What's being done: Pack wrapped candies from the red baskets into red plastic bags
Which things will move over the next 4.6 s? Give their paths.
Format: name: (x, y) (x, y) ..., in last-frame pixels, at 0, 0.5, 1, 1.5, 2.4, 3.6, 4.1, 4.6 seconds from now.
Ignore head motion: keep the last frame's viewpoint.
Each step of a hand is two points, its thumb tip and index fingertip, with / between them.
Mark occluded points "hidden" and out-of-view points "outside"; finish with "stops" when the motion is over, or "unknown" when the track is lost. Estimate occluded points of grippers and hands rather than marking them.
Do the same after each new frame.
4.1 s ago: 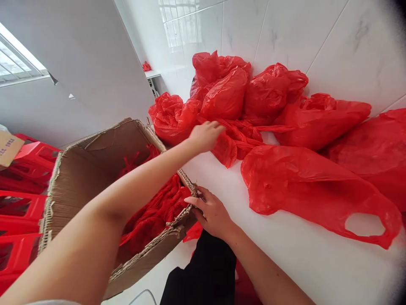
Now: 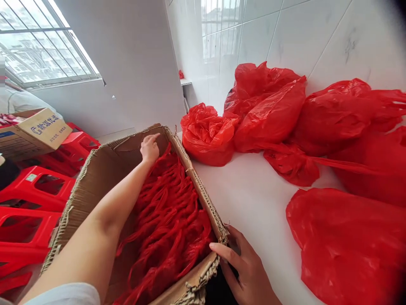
small tied red plastic bag: (294, 166) (311, 174) (304, 165) (158, 182) (172, 170) hidden hidden hidden
left hand: (155, 143)/(159, 135) (302, 166)/(316, 167) (296, 152)/(297, 150) (177, 167)/(176, 170) (180, 175)/(179, 173) unknown

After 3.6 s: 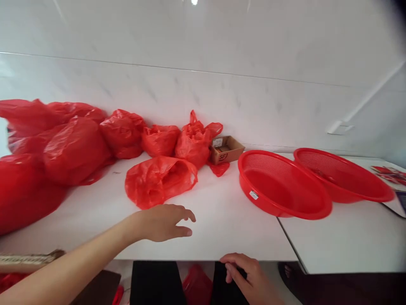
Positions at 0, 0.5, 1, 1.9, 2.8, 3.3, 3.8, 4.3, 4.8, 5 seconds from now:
red plastic basket: (341, 175) (341, 175) (347, 174) (362, 176) (317, 180) (283, 184) stops
loose bunch of empty red plastic bags: (159, 180) (159, 180) (159, 180) (159, 180) (159, 180) (164, 181) (182, 192) (185, 196) (124, 171) (124, 171)
thin red plastic bag: hidden hidden hidden hidden hidden hidden hidden hidden (214, 191) (209, 201)
left hand: (191, 230)/(197, 221) (219, 227)/(219, 222) (217, 225)/(216, 225) (227, 216)/(224, 210) (205, 213)/(204, 208) (153, 186)/(140, 176) (150, 195)/(152, 198) (173, 195)/(177, 187) (147, 172)/(145, 162) (196, 206)/(194, 193)

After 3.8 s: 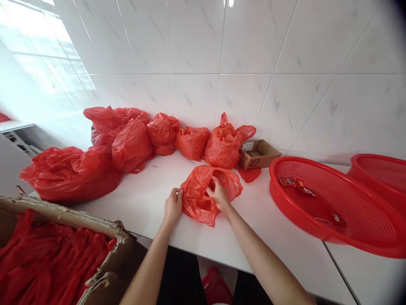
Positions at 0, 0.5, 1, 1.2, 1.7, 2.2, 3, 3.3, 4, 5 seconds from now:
loose bunch of empty red plastic bags: (209, 191) (212, 195) (162, 165) stops
thin red plastic bag: hidden hidden (244, 196) (239, 205) (231, 223) (232, 223) (231, 210) (229, 207) (242, 226) (247, 260)
handful of red wrapped candies: (305, 188) (305, 188) (305, 188) (305, 188) (305, 188) (305, 188) (305, 188) (305, 188) hidden (283, 189)
left hand: (181, 189)/(182, 192) (201, 192)/(205, 186) (182, 169)/(180, 159) (225, 207)/(223, 195) (199, 204)/(202, 205) (223, 230)/(225, 218) (205, 204)/(205, 199) (204, 210)/(190, 188) (208, 214)/(201, 195) (193, 211)/(190, 199)
right hand: (207, 188)/(207, 180) (212, 194)/(211, 194) (278, 204)/(277, 204) (269, 209)/(268, 209) (270, 208)/(270, 206) (262, 209)/(262, 208) (244, 237)/(239, 238) (259, 232)/(257, 206) (305, 198)/(298, 194) (280, 191)/(282, 191)

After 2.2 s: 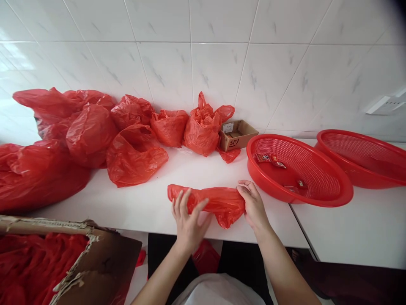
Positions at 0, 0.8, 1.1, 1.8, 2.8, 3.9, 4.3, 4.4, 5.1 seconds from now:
thin red plastic bag: (211, 203) (209, 192) (206, 189) (219, 204) (225, 233) (226, 215) (227, 213) (227, 214) (224, 211)
handful of red wrapped candies: (277, 162) (277, 162) (277, 162) hidden (257, 165) (236, 210) stops
handful of red wrapped candies: (263, 158) (263, 158) (263, 158) (263, 158) hidden hidden (264, 160) (263, 161) (243, 180)
left hand: (203, 211)/(204, 200) (180, 190)/(181, 185) (180, 196)/(165, 176) (183, 199)/(178, 182) (169, 199)/(167, 187) (181, 198)/(177, 183) (186, 197)/(176, 183) (186, 199)/(177, 184) (191, 194)/(179, 177)
right hand: (238, 186)/(238, 185) (222, 214)/(218, 216) (235, 207)/(232, 185) (274, 171)/(269, 168) (256, 168)/(257, 167) unknown

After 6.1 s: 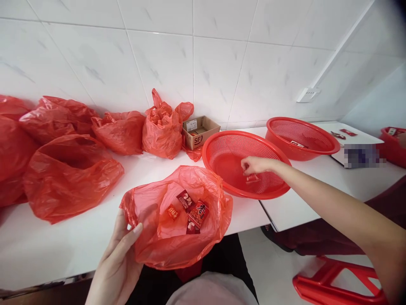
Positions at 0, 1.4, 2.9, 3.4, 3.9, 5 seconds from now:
thin red plastic bag: (178, 217) (143, 216) (140, 215) (152, 226) (150, 200) (164, 193)
left hand: (144, 219)/(130, 198) (3, 167)/(13, 169) (148, 198)/(153, 199) (136, 191)/(146, 180) (119, 202)/(129, 202) (150, 179)/(151, 183)
right hand: (243, 175)/(247, 172) (228, 129)/(218, 135) (145, 170)/(135, 169) (147, 183)/(146, 186) (176, 159)/(173, 161) (170, 174)/(170, 177)

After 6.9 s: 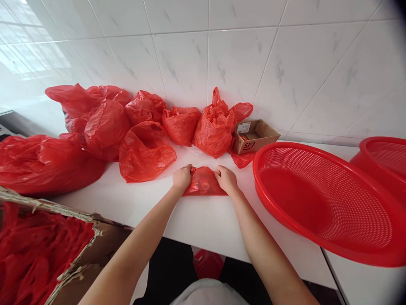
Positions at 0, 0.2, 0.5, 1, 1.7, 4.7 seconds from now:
left hand: (194, 173)/(191, 170) (194, 174)/(191, 170) (194, 173)/(191, 171) (206, 173)/(203, 169) (193, 167)/(192, 169) unknown
right hand: (216, 173)/(219, 176) (216, 173)/(218, 176) (216, 173)/(217, 176) (214, 173)/(216, 176) (221, 164)/(229, 172) (150, 187)/(151, 175)

